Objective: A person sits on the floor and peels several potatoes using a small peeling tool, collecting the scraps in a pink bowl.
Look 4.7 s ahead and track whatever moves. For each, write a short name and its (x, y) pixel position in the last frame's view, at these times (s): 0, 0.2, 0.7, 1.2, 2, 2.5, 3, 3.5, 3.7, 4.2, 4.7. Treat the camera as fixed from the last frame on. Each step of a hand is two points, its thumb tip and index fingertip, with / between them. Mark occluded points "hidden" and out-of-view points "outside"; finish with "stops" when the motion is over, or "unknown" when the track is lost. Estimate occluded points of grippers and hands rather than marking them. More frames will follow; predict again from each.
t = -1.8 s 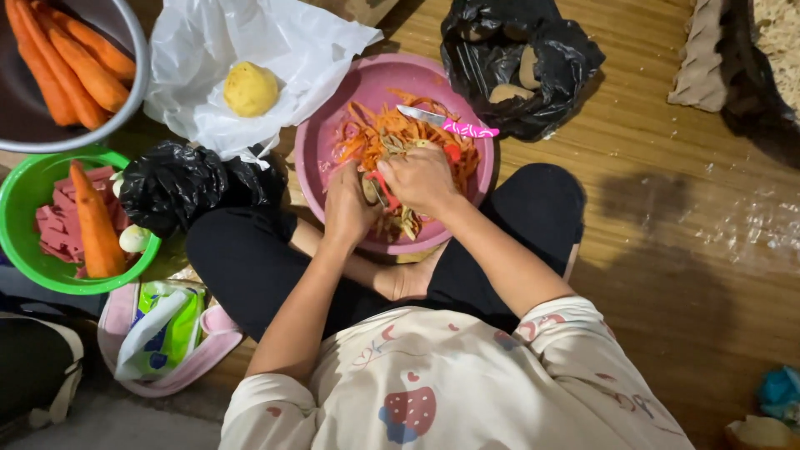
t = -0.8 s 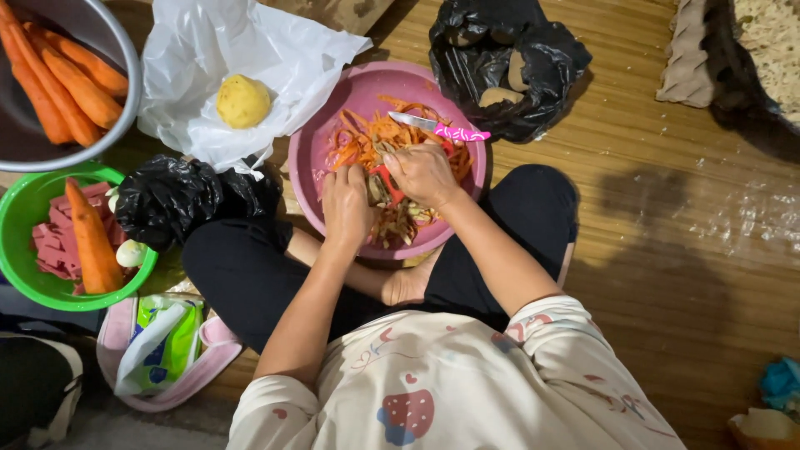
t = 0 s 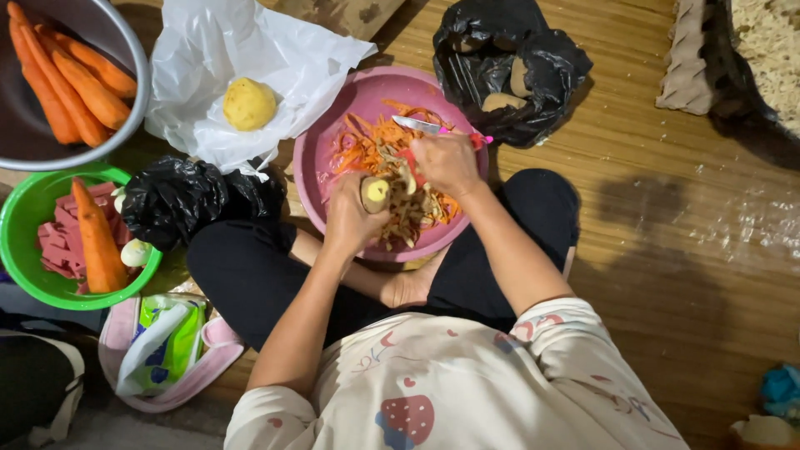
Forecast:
red peeler: (411, 164) (390, 190) (396, 177) (409, 169) (417, 176) (390, 187) (407, 170) (415, 162) (390, 177) (419, 170) (396, 183)
right hand: (415, 151)/(427, 161) (385, 170)/(402, 179) (398, 163)/(412, 173) (404, 155)/(420, 163) (414, 155)/(430, 168) (385, 169)/(401, 172) (408, 157)/(421, 162) (419, 146)/(431, 156) (391, 160)/(408, 170) (421, 148)/(437, 167) (394, 163)/(407, 167)

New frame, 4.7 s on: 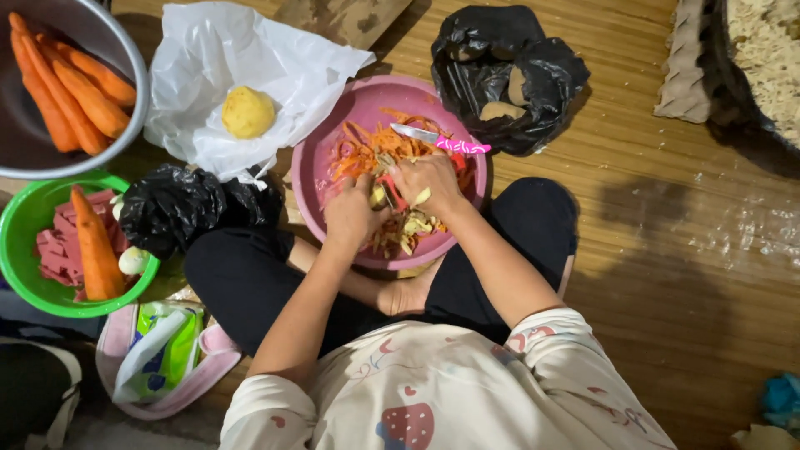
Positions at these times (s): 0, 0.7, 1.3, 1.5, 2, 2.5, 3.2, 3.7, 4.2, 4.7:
oval potato: (378, 196) (377, 199) (378, 195) (380, 193) (372, 192) (365, 194) (364, 195) (366, 183) (367, 195) (370, 200)
red peeler: (394, 190) (396, 179) (397, 188) (396, 190) (404, 177) (411, 172) (409, 173) (417, 171) (386, 192) (407, 175)
left hand: (390, 213)/(369, 181) (389, 216)/(378, 176) (395, 211)/(377, 178) (396, 213)/(378, 178) (387, 209)/(369, 167) (388, 210)/(366, 165) (374, 208)/(363, 177) (388, 200)/(362, 162) (387, 214)/(363, 180) (390, 214)/(361, 176)
right hand: (392, 170)/(405, 174) (398, 164)/(409, 174) (392, 168)/(409, 177) (392, 168)/(409, 177) (402, 158)/(416, 166) (410, 154)/(422, 166) (408, 153)/(424, 168) (418, 150)/(432, 168) (385, 169)/(402, 176) (406, 162)/(417, 167)

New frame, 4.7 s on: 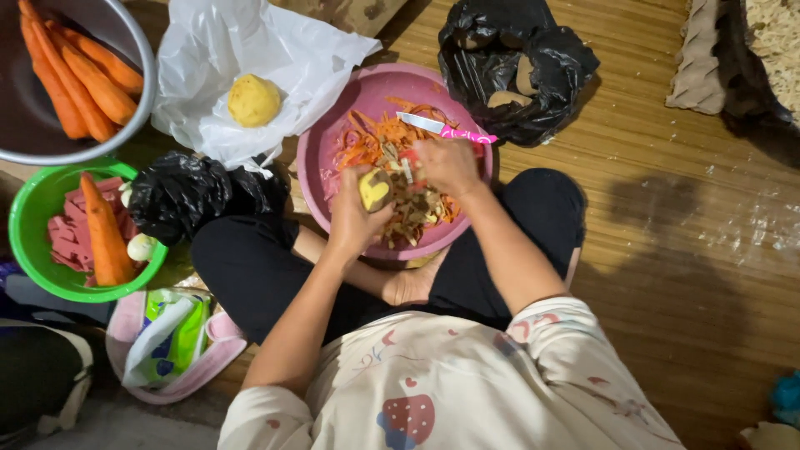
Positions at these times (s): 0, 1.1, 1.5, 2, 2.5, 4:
oval potato: (375, 190) (379, 191) (377, 195) (380, 193) (372, 191) (364, 161)
red peeler: (412, 166) (411, 163) (391, 183) (410, 168) (420, 163) (422, 160)
left hand: (395, 204)/(367, 166) (394, 213)/(375, 163) (388, 212)/(374, 166) (394, 211)/(380, 162) (402, 213)/(374, 160) (390, 177)/(353, 147)
right hand: (412, 153)/(423, 158) (409, 159)/(427, 156) (387, 161)/(409, 171) (412, 146)/(423, 161) (424, 142)/(437, 157) (426, 141)/(433, 157)

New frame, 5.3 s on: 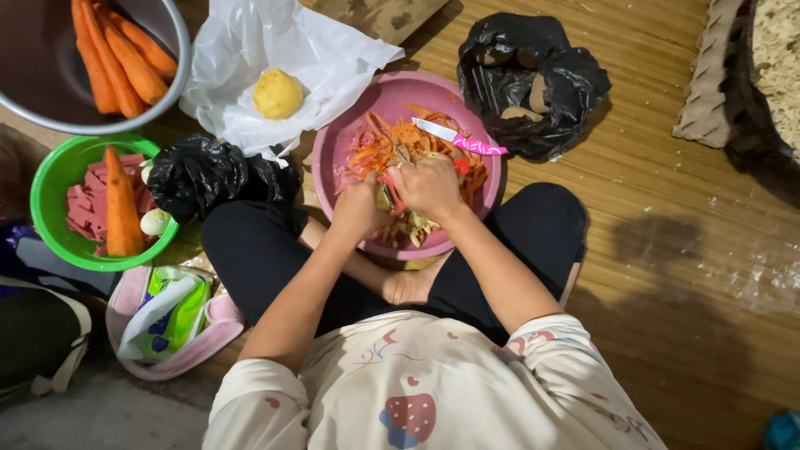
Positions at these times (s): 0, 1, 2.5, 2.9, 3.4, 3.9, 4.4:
oval potato: (381, 198) (383, 191) (387, 188) (366, 182) (383, 184) (384, 185) (380, 177)
red peeler: (394, 191) (423, 167) (416, 174) (414, 161) (398, 184) (404, 181) (399, 178)
left hand: (394, 219)/(379, 178) (394, 213)/(382, 165) (404, 210)/(390, 163) (391, 200)/(364, 152) (400, 204)/(386, 157) (398, 204)/(386, 152) (398, 199)/(378, 148)
right hand: (391, 174)/(408, 181) (425, 149)/(438, 165) (420, 152)/(429, 171) (419, 138)/(430, 157) (398, 163)/(416, 173) stops

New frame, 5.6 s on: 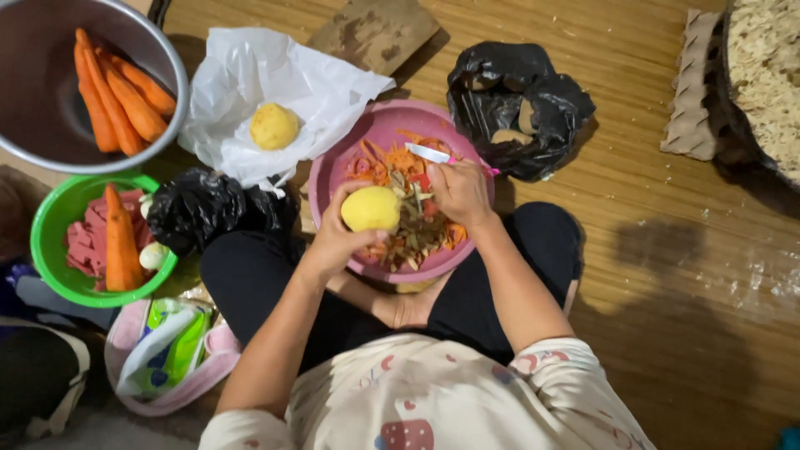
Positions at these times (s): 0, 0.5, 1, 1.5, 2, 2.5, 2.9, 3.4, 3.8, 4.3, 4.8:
oval potato: (371, 210) (380, 212) (381, 205) (388, 196) (384, 210) (379, 214) (379, 211) (371, 217) (374, 209) stops
red peeler: (422, 183) (414, 193) (422, 194) (404, 193) (397, 205) (392, 210) (424, 186) (405, 186) (401, 198) (417, 191) (408, 189)
left hand: (388, 236)/(367, 182) (389, 242)/(378, 170) (394, 218)/(390, 188) (401, 216)/(380, 183) (396, 228)/(381, 189) (396, 232)/(382, 179) (400, 233)/(378, 180) (393, 241)/(367, 193) (395, 227)/(373, 181) (394, 227)/(375, 188) (392, 230)/(368, 186)
right hand: (431, 170)/(438, 185) (418, 169)/(431, 187) (421, 175)/(434, 193) (404, 177)/(422, 189) (398, 187)/(413, 193) (389, 188)/(406, 197) (428, 166)/(440, 179) (413, 175)/(421, 188) (403, 177)/(419, 195) (419, 185)/(433, 186) (410, 176)/(425, 187)

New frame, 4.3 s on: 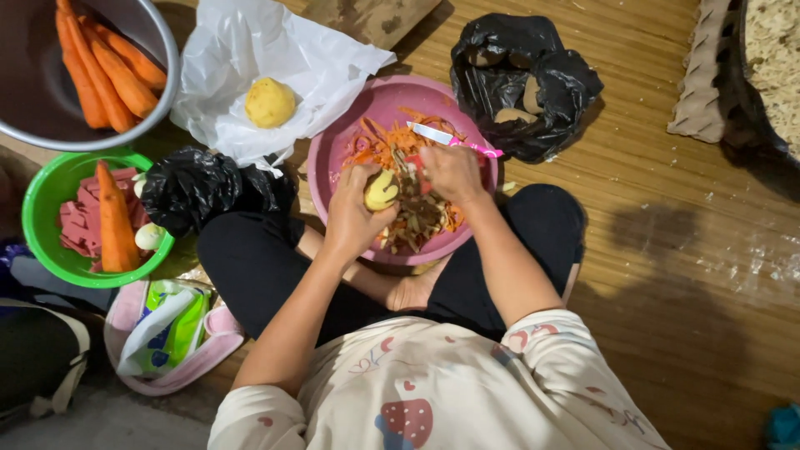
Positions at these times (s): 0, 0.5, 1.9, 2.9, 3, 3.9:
oval potato: (381, 190) (377, 194) (370, 191) (368, 202) (370, 204) (381, 194)
red peeler: (419, 172) (410, 171) (393, 187) (401, 192) (404, 182) (412, 180)
left hand: (396, 209)/(377, 169) (393, 212)/(369, 167) (389, 209)/(372, 167) (388, 233)/(370, 180) (386, 238)/(370, 183) (392, 216)/(387, 161)
right hand: (421, 167)/(435, 168) (412, 157)/(428, 169) (395, 168)/(409, 179) (401, 166)/(412, 182) (409, 163)/(420, 177) (411, 161)/(428, 181)

